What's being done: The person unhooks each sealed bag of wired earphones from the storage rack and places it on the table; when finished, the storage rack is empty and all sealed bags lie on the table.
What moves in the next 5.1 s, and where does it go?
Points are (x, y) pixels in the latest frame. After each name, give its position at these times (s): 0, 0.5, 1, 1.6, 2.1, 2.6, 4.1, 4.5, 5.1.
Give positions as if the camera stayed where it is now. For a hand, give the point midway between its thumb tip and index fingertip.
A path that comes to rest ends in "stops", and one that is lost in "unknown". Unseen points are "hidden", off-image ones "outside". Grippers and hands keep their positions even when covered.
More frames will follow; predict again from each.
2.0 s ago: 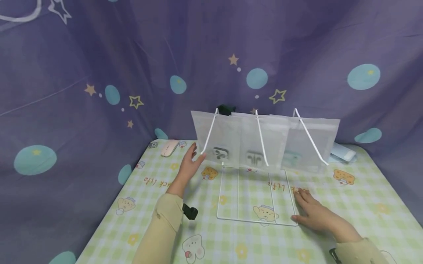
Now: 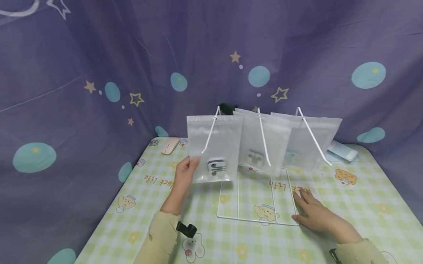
sealed bag of black earphones: (214, 148) (212, 157) (210, 166) (208, 176) (204, 185) (184, 186) (193, 180) (195, 182) (197, 185)
left hand: (194, 157) (191, 166) (190, 174) (186, 184) (182, 193) (166, 193) (172, 183) (175, 184) (175, 184)

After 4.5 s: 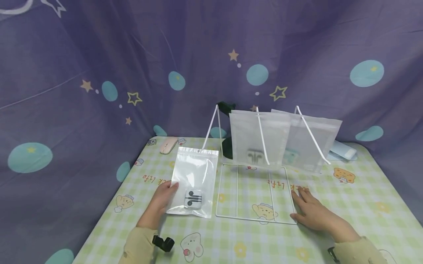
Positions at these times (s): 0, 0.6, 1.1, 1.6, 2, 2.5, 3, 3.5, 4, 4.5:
left hand: (174, 183) (174, 183) (173, 184) (180, 185) (194, 178) (211, 170) (218, 158) (222, 152) (229, 157) (236, 164)

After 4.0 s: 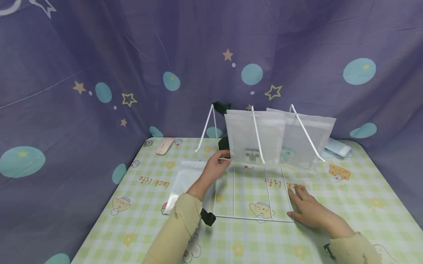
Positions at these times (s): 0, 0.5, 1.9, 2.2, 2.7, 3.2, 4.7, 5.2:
white sealed bag of dark earphones: (255, 139) (255, 143) (255, 148) (255, 153) (256, 158) (257, 167) (260, 190) (241, 191)
left hand: (226, 156) (233, 164) (236, 165) (234, 168) (233, 175) (231, 184) (227, 200) (212, 201)

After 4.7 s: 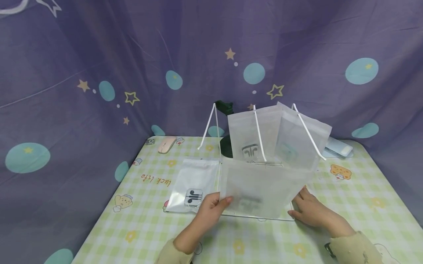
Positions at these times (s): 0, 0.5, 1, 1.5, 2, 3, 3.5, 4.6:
white sealed bag of dark earphones: (261, 188) (242, 189) (193, 172) (141, 162) (122, 162) (151, 180) stops
left hand: (229, 198) (214, 199) (181, 190) (143, 184) (123, 186) (130, 193) (131, 188) (132, 188)

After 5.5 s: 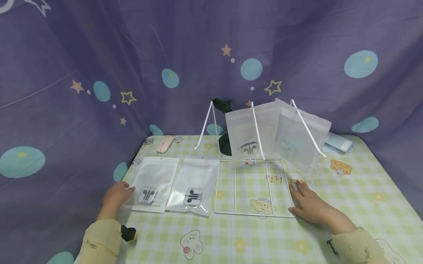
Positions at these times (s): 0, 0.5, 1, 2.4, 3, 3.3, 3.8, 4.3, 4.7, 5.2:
left hand: (126, 187) (156, 178) (199, 188) (218, 201) stops

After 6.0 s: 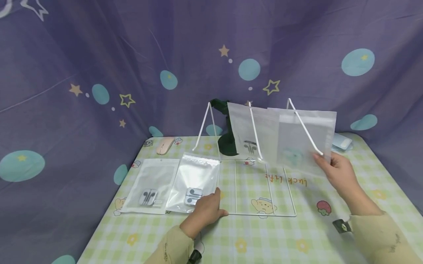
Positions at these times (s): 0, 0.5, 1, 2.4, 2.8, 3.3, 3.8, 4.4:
sealed bags with mint green earphones: (303, 142) (306, 148) (308, 154) (316, 170) (321, 175) (335, 183) (372, 171) (383, 159)
right hand: (311, 160) (312, 163) (315, 167) (326, 182) (331, 187) (343, 192) (380, 178) (393, 171)

